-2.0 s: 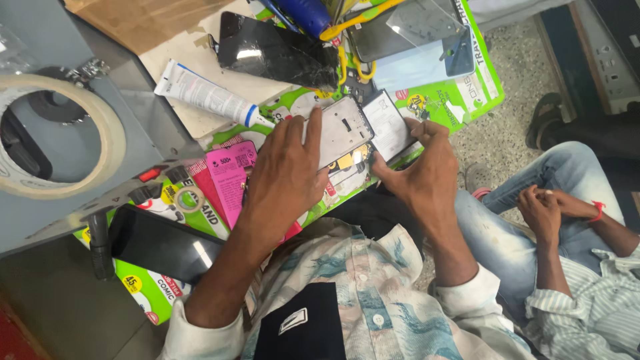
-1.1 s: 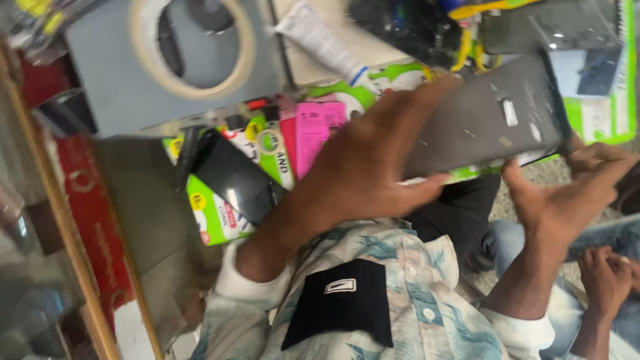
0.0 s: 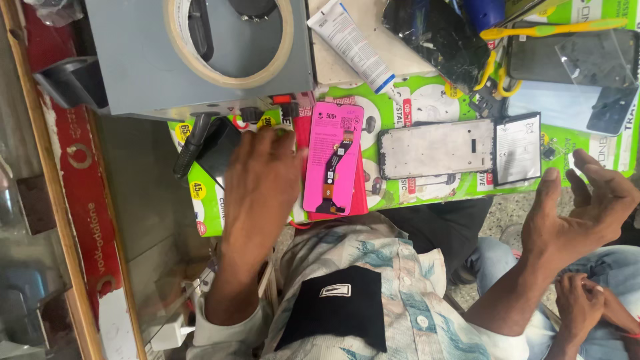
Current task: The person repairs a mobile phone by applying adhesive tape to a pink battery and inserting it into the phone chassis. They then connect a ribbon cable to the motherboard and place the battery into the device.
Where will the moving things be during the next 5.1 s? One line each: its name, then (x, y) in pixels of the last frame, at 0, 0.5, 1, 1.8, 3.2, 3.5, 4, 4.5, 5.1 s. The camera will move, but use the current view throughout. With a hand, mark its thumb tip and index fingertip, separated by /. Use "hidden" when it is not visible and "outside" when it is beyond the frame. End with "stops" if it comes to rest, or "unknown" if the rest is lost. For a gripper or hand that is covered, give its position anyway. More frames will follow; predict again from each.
small white tape roll: hidden (314, 145) (432, 139) (427, 154) (417, 157) (419, 158) (415, 161) (414, 163) (432, 157)
left hand: (305, 154)/(292, 141) (311, 161)/(319, 149) (416, 152)/(445, 140) (425, 143)/(441, 113) (433, 135)/(455, 125) (436, 137)/(455, 127) (435, 135)/(452, 136) (434, 139)/(447, 139) (439, 153)/(460, 132)
right hand: (553, 172)/(590, 175) (505, 148)/(525, 149) (438, 157)/(451, 136) (432, 154)/(438, 141) (431, 171)/(446, 155) (434, 168)/(441, 162) (449, 160)/(452, 149) (444, 155)/(449, 148) (487, 161)/(477, 145)

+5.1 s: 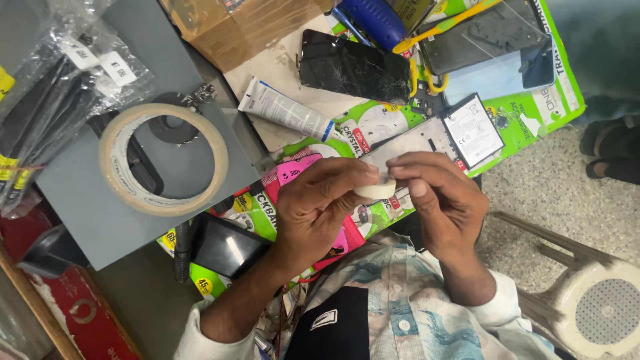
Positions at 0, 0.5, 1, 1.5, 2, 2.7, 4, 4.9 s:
small white tape roll: (375, 187) (377, 182) (374, 185) (375, 186) (377, 183) (377, 183) (353, 155) (370, 167)
left hand: (367, 196)/(373, 176) (370, 201)/(373, 185) (369, 201)/(373, 191) (368, 202)/(370, 187) (366, 197)/(378, 182) (368, 198)/(380, 186) (332, 164)/(343, 148) (346, 181)/(347, 157)
right hand: (412, 183)/(401, 170) (394, 190)/(397, 169) (393, 186)/(395, 170) (399, 179)/(396, 168) (397, 178)/(398, 171) (400, 184)/(400, 173) (376, 149)/(368, 143) (387, 146)/(381, 145)

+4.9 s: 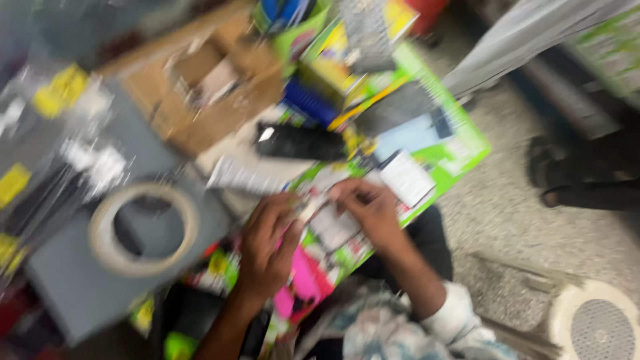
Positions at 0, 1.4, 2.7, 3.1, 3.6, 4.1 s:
small white tape roll: (311, 207) (275, 216) (288, 247) (289, 197) (273, 160) (273, 160)
strip of white adhesive tape: hidden (319, 204) (429, 180) (390, 179) (345, 199) (336, 210)
left hand: (298, 222)/(297, 203) (293, 218)/(278, 211) (309, 239)/(305, 230) (299, 199)/(286, 180) (335, 204)/(335, 196) (334, 214)/(334, 216)
right hand: (335, 194)/(331, 194) (346, 193)/(348, 194) (452, 184)/(446, 190) (413, 173)/(407, 180) (357, 200)/(356, 199) (361, 184)/(352, 181)

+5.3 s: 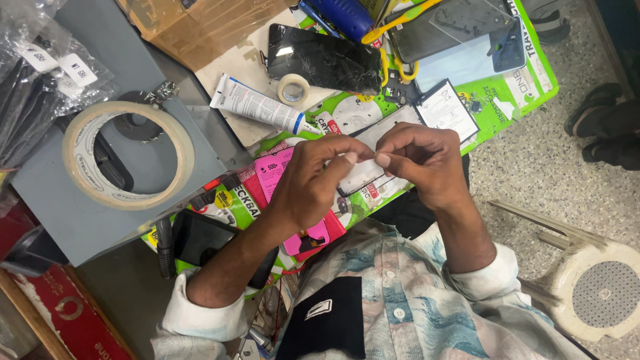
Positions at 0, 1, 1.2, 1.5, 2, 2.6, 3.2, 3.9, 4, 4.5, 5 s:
strip of white adhesive tape: (368, 156) (374, 166) (372, 164) (359, 157) (354, 147) (353, 142) (352, 137) (429, 124) (433, 123) (443, 131) (437, 138)
left hand: (354, 158)/(369, 159) (368, 167)/(369, 170) (365, 160)/(369, 165) (357, 149)/(362, 155) (349, 146)/(354, 147) (327, 129)/(330, 132) (345, 142)/(342, 144) (302, 248)/(329, 197) (291, 257)/(330, 206) (296, 243)/(329, 197) (307, 242)/(325, 193)
right hand: (381, 161)/(383, 157) (374, 163)/(380, 158) (376, 159)/(379, 155) (406, 157)/(401, 152) (513, 127)/(516, 129) (509, 146)/(515, 139) (356, 146)/(359, 137) (443, 109)/(434, 109) (446, 107)/(438, 108) (457, 118)/(455, 117) (447, 128)/(447, 125)

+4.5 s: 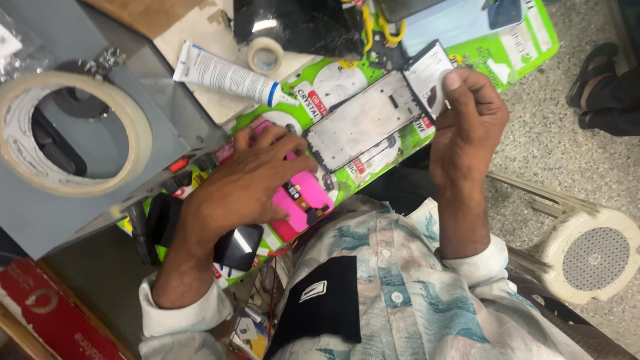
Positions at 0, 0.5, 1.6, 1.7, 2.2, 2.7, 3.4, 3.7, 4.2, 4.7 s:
pink-backed phone screen with ribbon cable: (288, 176) (285, 176) (304, 157) (305, 157) (309, 167) (302, 172) (301, 177) stops
strip of white adhesive tape: (440, 95) (432, 104) (394, 142) (388, 140) (368, 138) (365, 141) (368, 147) stops
left hand: (283, 222)/(316, 171) (295, 221)/(312, 168) (336, 174)/(313, 125) (341, 177)/(314, 125) (350, 180)/(326, 128) (347, 185)/(326, 127) (345, 190)/(328, 121) stops
right hand: (455, 81)/(453, 79) (443, 92)/(444, 89) (400, 129)/(434, 117) (395, 127)/(432, 114) (376, 131)/(426, 122) (370, 134)/(420, 125) (373, 135)/(418, 123) (371, 139)/(417, 129) stops

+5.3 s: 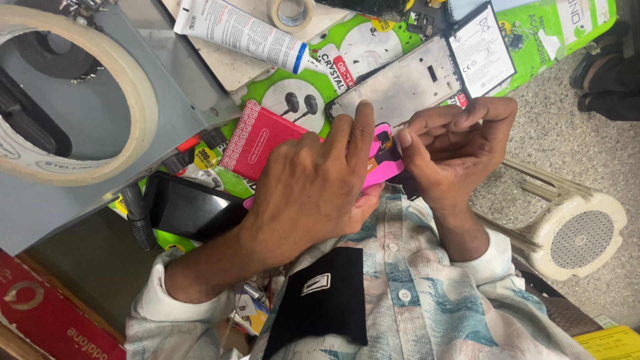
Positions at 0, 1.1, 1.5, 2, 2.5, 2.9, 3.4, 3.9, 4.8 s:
pink-backed phone screen with ribbon cable: (329, 174) (325, 167) (303, 173) (310, 172) (304, 177) stops
strip of white adhesive tape: (398, 138) (420, 128) (425, 125) (402, 140) (385, 155) (373, 151) (376, 145) (434, 119) (477, 86)
left hand: (374, 186)/(360, 103) (373, 178)/(355, 90) (337, 190)/(343, 154) (380, 147)/(366, 111) (370, 154)/(366, 143) (366, 161)/(353, 153) (361, 155)/(349, 149) (339, 135)/(328, 132) (330, 70)/(336, 44)
right hand: (407, 128)/(463, 123) (432, 121)/(461, 104) (438, 116)/(465, 100) (408, 130)/(452, 106) (390, 146)/(428, 119) (381, 148)/(430, 121) (394, 143)/(443, 123) (459, 117)/(478, 105) (495, 92)/(518, 88)

